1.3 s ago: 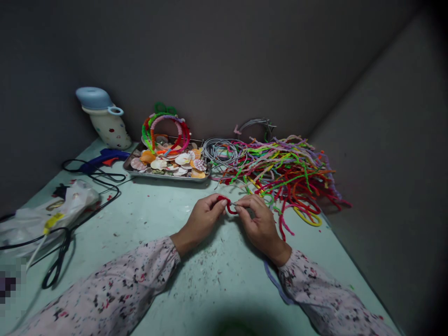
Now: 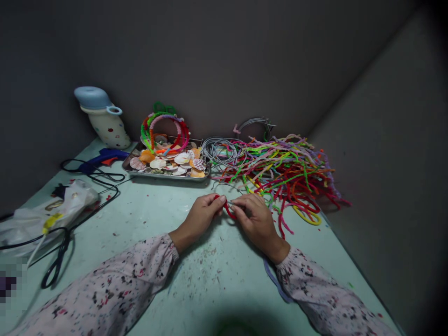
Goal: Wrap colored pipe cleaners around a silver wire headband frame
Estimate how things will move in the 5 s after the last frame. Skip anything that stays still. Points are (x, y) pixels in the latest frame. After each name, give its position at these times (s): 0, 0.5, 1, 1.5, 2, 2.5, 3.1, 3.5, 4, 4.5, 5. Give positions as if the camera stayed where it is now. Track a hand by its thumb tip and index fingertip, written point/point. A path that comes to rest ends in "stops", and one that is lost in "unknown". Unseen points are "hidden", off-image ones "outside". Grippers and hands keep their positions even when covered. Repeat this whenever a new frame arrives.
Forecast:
red pipe cleaner: (230, 215) (251, 223) (243, 232) (259, 219) (262, 202) (263, 200) (261, 196) (259, 192) (258, 190) stops
left hand: (227, 197)/(222, 212) (228, 199)/(228, 210) (229, 203)/(228, 211) (230, 204)/(229, 211) (230, 205)/(231, 211) (231, 205)/(231, 211) (230, 205)/(231, 211) (231, 205)/(231, 211) (231, 206)/(231, 211) (232, 210)/(231, 213) (232, 212)/(230, 214)
right hand: (233, 208)/(232, 205) (232, 211)/(229, 200) (235, 210)/(231, 206) (235, 209)/(234, 208) (235, 208)/(233, 206) (236, 207)/(234, 207) (235, 206)/(235, 209) (236, 205)/(235, 210) (237, 205)/(236, 211) stops

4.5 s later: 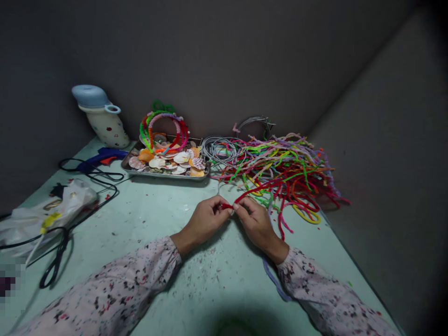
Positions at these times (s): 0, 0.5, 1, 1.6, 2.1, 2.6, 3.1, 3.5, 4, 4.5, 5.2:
red pipe cleaner: (255, 189) (255, 190) (252, 190) (243, 186) (241, 190) (236, 196) (232, 203) (230, 203) (228, 203) (227, 200) (229, 206)
left hand: (231, 210)/(231, 212) (232, 211)/(230, 213) (230, 210)/(228, 212) (227, 203)/(227, 209) stops

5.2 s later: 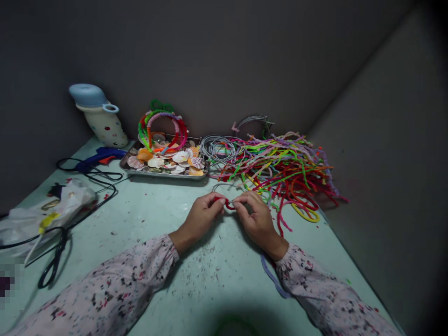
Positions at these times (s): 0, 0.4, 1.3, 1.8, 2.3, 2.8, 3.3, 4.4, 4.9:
red pipe cleaner: (227, 204) (229, 205) (232, 224) (234, 229) (241, 232) (257, 206) (256, 197) (250, 190) (248, 192)
left hand: (227, 200)/(229, 206) (227, 201)/(227, 207) (226, 198)/(222, 211) (228, 199)/(222, 213) (228, 198)/(222, 213) (230, 201)/(226, 215) (230, 202)/(227, 215) (233, 206)/(232, 214) (229, 206)/(228, 208)

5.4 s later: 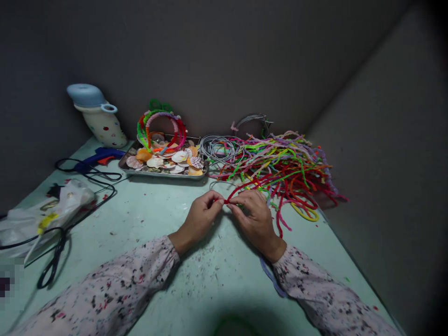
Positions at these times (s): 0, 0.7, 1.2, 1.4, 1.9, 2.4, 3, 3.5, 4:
red pipe cleaner: (238, 189) (230, 190) (231, 198) (230, 198) (228, 200) (226, 200) (229, 219) (230, 222) (233, 222)
left hand: (224, 200)/(224, 205) (225, 201)/(225, 206) (226, 203)/(227, 207) (228, 203)/(233, 203) (225, 201)/(229, 204) (227, 201)/(229, 203) (227, 202)/(226, 211) (226, 202)/(222, 212) (227, 200)/(221, 215)

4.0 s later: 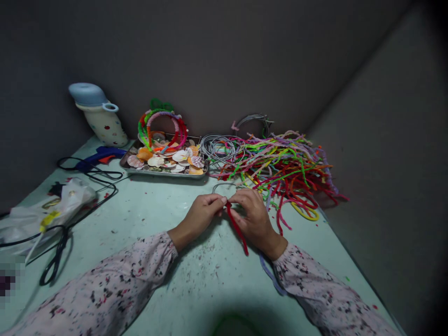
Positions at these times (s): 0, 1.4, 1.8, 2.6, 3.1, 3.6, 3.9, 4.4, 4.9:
red pipe cleaner: (233, 221) (246, 194) (245, 193) (242, 188) (237, 187) (238, 186) (238, 186) (234, 194) (232, 196)
left hand: (227, 199)/(221, 213) (228, 201)/(227, 214) (228, 200)/(229, 208) (228, 204)/(233, 209) (225, 199)/(225, 207) (226, 199)/(225, 209) (226, 199)/(227, 208) stops

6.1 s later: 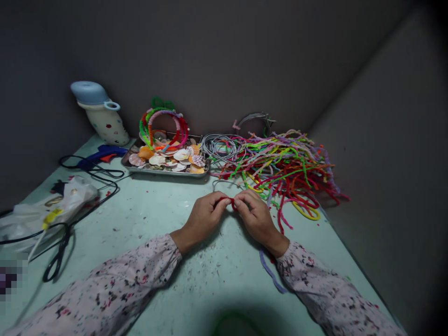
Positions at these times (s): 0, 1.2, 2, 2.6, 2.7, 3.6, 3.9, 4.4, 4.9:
red pipe cleaner: (232, 203) (227, 217) (231, 216) (248, 203) (248, 202) (243, 192) (241, 192) (237, 191) (237, 191)

